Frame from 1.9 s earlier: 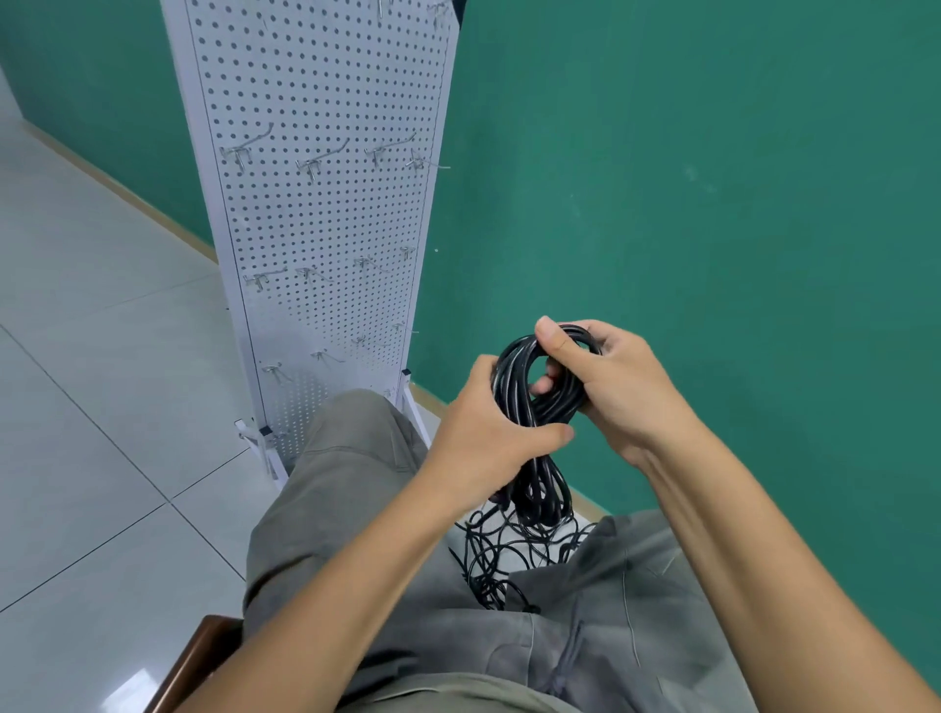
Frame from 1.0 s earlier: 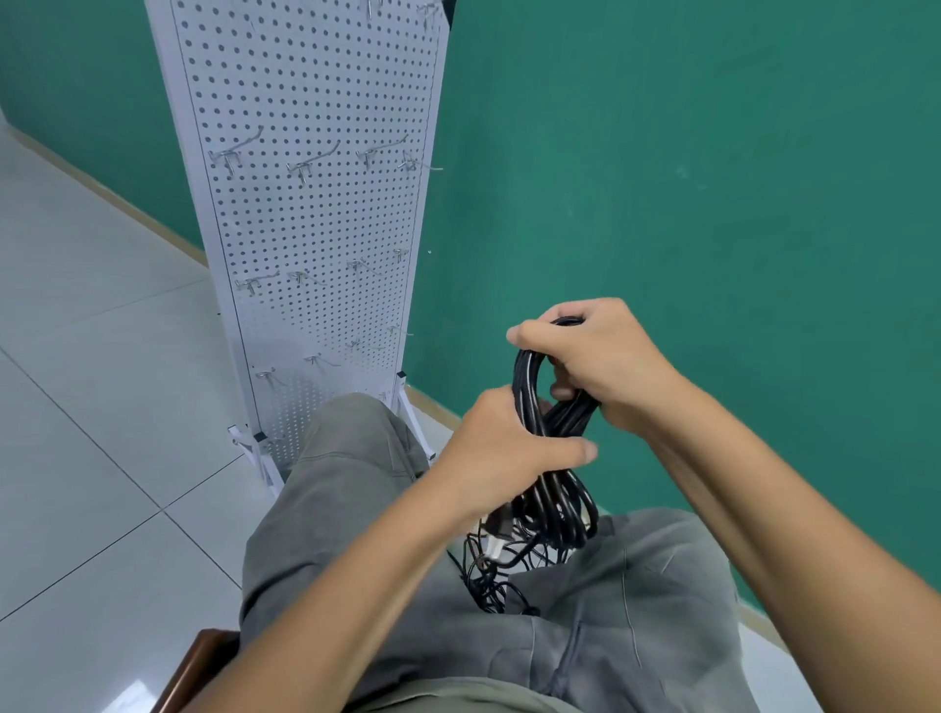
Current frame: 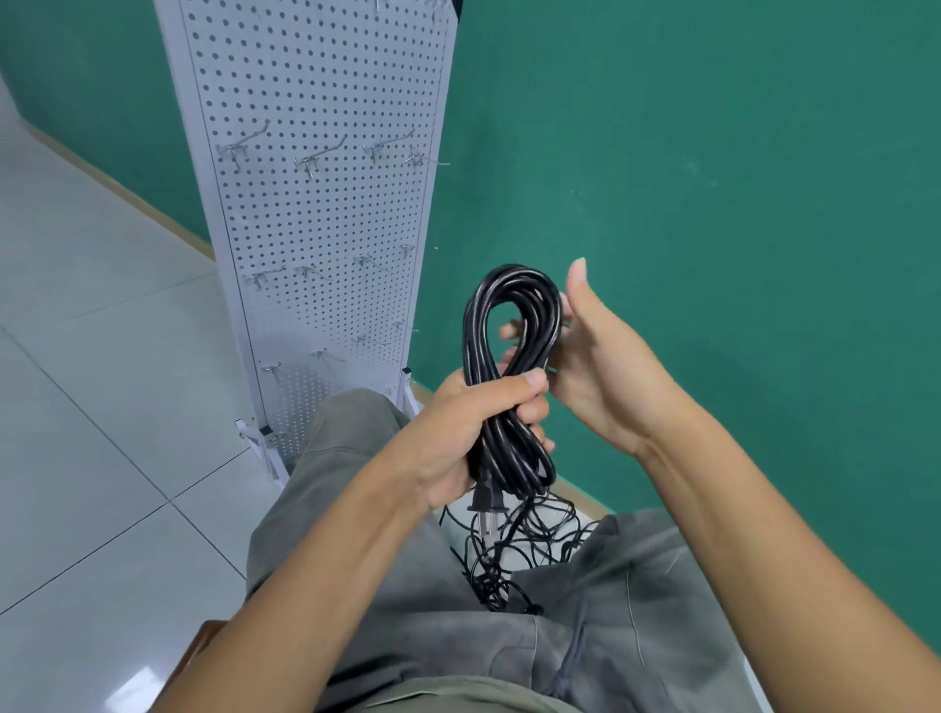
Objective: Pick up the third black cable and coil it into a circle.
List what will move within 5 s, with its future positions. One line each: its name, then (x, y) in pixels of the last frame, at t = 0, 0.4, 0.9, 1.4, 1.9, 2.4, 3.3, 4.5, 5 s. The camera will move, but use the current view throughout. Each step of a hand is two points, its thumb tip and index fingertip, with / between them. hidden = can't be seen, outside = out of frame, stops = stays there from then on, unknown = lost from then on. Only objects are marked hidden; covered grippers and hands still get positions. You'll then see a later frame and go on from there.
black coiled power cable: (507, 382) (403, 332) (382, 339) (501, 377) (477, 365) (524, 423) (498, 393) (438, 362) (492, 381)
left hand: (549, 379)/(538, 390) (432, 310)/(433, 327) (406, 318)/(412, 352) (506, 341)/(543, 392) (514, 353)/(496, 374) (552, 456)/(536, 442) (536, 397)/(529, 404) (477, 336)/(466, 363) (528, 356)/(530, 389)
right hand: (570, 264)/(503, 324) (519, 393)/(449, 447) (503, 416)/(469, 403) (503, 373)/(559, 346) (548, 386)/(549, 404) (574, 329)/(572, 362) (556, 288)/(537, 288) (507, 358)/(506, 350) (497, 349)/(544, 304)

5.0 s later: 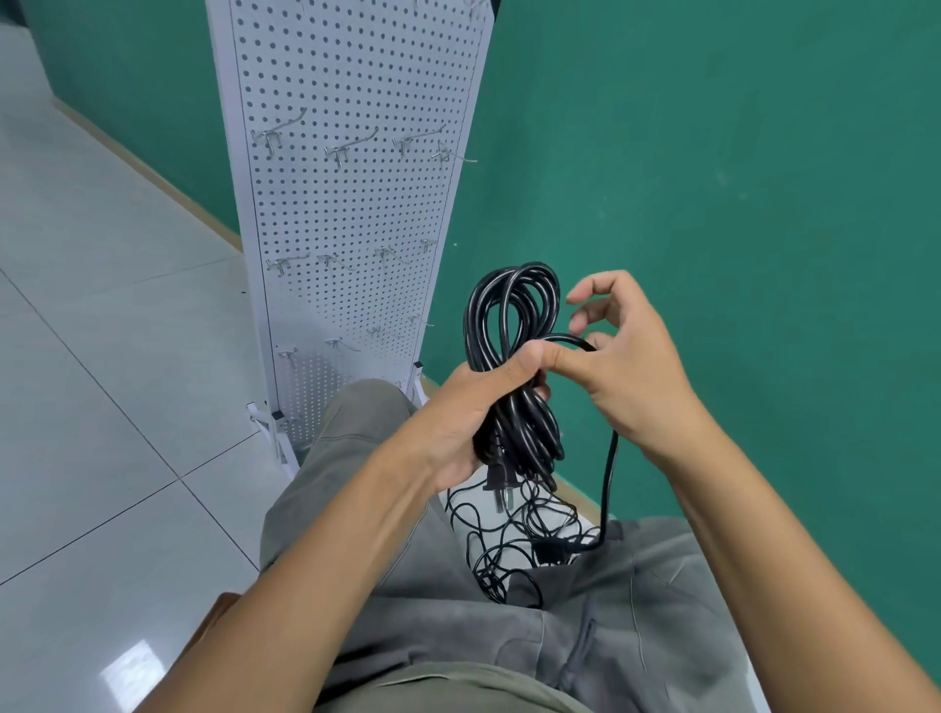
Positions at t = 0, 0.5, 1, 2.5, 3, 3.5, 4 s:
black coiled power cable: (516, 376) (460, 363) (439, 358) (552, 407) (543, 394) (551, 404) (538, 398)
left hand: (556, 354)/(552, 388) (495, 344)/(487, 364) (469, 339)/(480, 364) (606, 433)/(576, 428) (607, 405)/(578, 410) (603, 395)/(565, 424) (568, 360)/(545, 392)
right hand: (523, 345)/(571, 304) (640, 314)/(630, 321) (563, 362)/(569, 375) (620, 239)/(511, 355) (559, 382)/(536, 408) (573, 413)/(569, 398) (549, 384)/(544, 407)

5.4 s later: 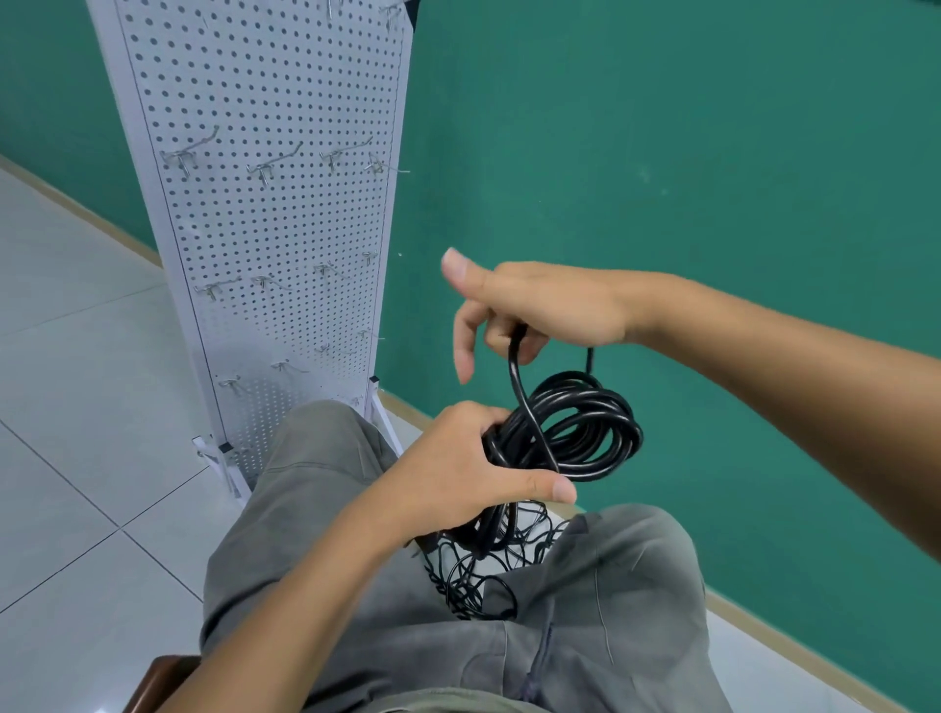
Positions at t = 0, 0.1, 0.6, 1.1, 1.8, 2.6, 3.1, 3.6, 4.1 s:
black coiled power cable: (532, 448) (531, 443) (503, 416) (494, 410) (464, 395) (474, 436) (496, 482) (506, 456) (487, 416)
left hand: (580, 488)/(541, 466) (581, 487)/(543, 465) (532, 419)/(504, 433) (492, 391)/(489, 421) (479, 364)/(470, 394) (514, 419)/(470, 400) (513, 447)/(493, 471) (537, 420)/(538, 471) (489, 366)/(519, 422)
right hand: (441, 254)/(474, 375) (463, 225)/(473, 376) (575, 250)/(450, 364) (481, 382)/(475, 403) (477, 403)/(470, 420) (504, 437)/(527, 434) (469, 368)/(506, 399) (545, 237)/(475, 371) (566, 280)/(496, 397)

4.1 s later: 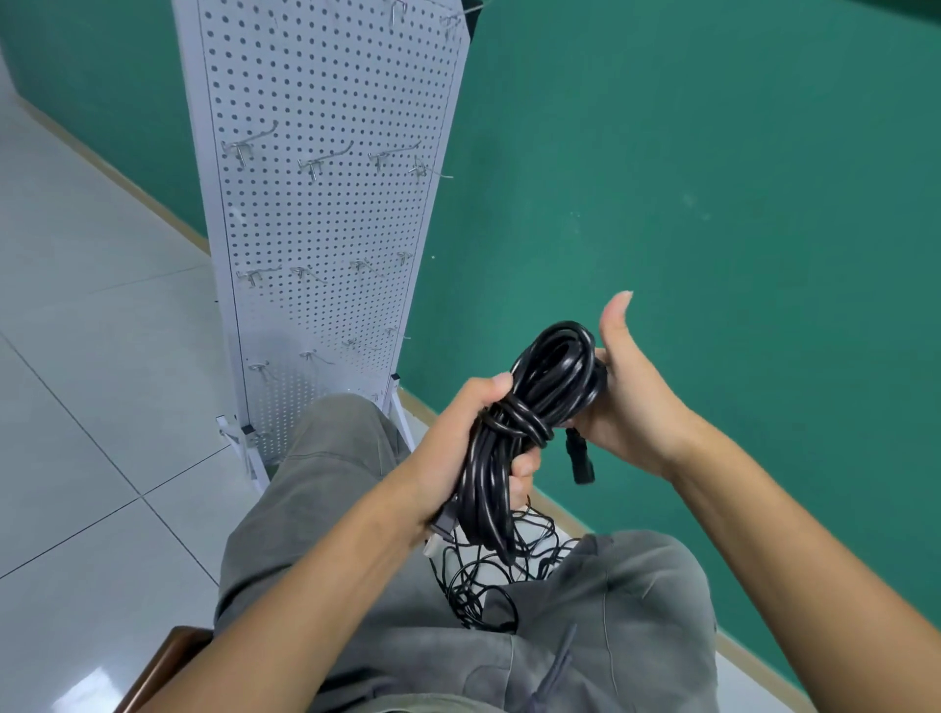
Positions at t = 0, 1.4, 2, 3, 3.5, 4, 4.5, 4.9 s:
black coiled power cable: (515, 426) (528, 406) (511, 408) (526, 422) (534, 427) (541, 435) (537, 443) (531, 431)
left hand: (522, 377)/(546, 436) (514, 361)/(530, 379) (544, 390)/(544, 397) (545, 394)/(567, 397) (547, 399)/(573, 387) (546, 409)/(572, 386) (547, 409)/(558, 361) (539, 404)/(555, 345)
right hand: (608, 299)/(523, 409) (530, 403)/(547, 356) (590, 439)/(556, 395) (597, 398)/(605, 366) (602, 406)/(595, 388) (592, 417)/(586, 399) (582, 412)/(583, 408) (587, 399)/(584, 379)

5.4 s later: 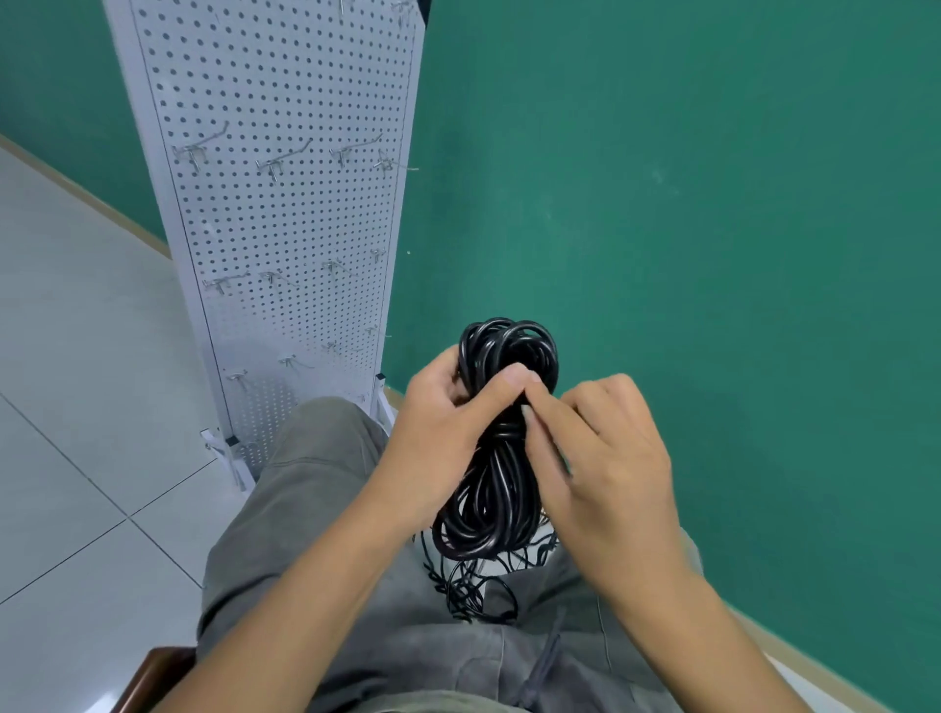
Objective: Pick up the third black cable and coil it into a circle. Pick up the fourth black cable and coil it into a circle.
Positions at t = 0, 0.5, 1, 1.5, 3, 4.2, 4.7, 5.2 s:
black coiled power cable: (498, 432) (499, 436) (494, 436) (540, 455) (398, 387) (377, 439) stops
long loose black power cable: hidden hidden hidden hidden (463, 477) (458, 513) (457, 521) (458, 512)
left hand: (521, 366)/(522, 363) (503, 366)/(521, 360) (501, 372)/(508, 365) (502, 375)/(531, 363) (403, 368)/(406, 364) (381, 421)/(387, 424) (394, 451)/(393, 448) (426, 461)/(420, 465)
right hand: (544, 401)/(543, 375) (543, 410)/(540, 377) (535, 422)/(518, 396) (561, 401)/(572, 409) (472, 428)/(466, 431) (443, 488)/(439, 490) (435, 494)/(431, 491) (441, 501)/(444, 504)

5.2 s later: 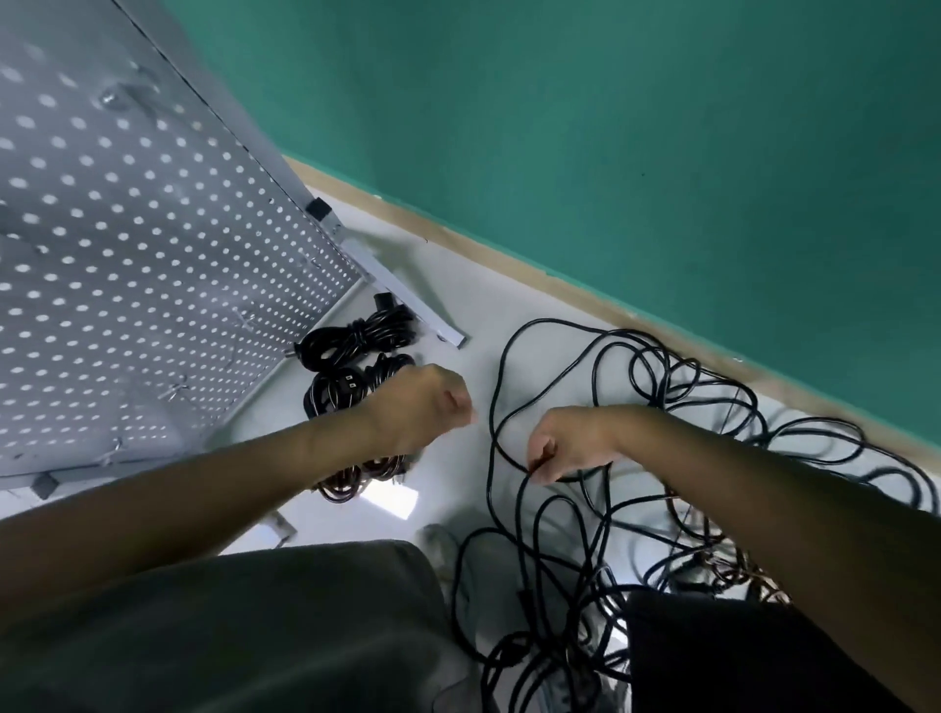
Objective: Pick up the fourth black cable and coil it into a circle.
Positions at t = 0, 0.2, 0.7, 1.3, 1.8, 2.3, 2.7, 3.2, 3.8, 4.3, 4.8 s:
long loose black power cable: (566, 470) (580, 470) (855, 642) hidden hidden hidden hidden hidden hidden hidden hidden
left hand: (476, 413)/(465, 419) (480, 371)/(462, 379) (697, 297)/(673, 282) unknown
right hand: (526, 477)/(535, 477) (543, 420)/(546, 424) outside unknown

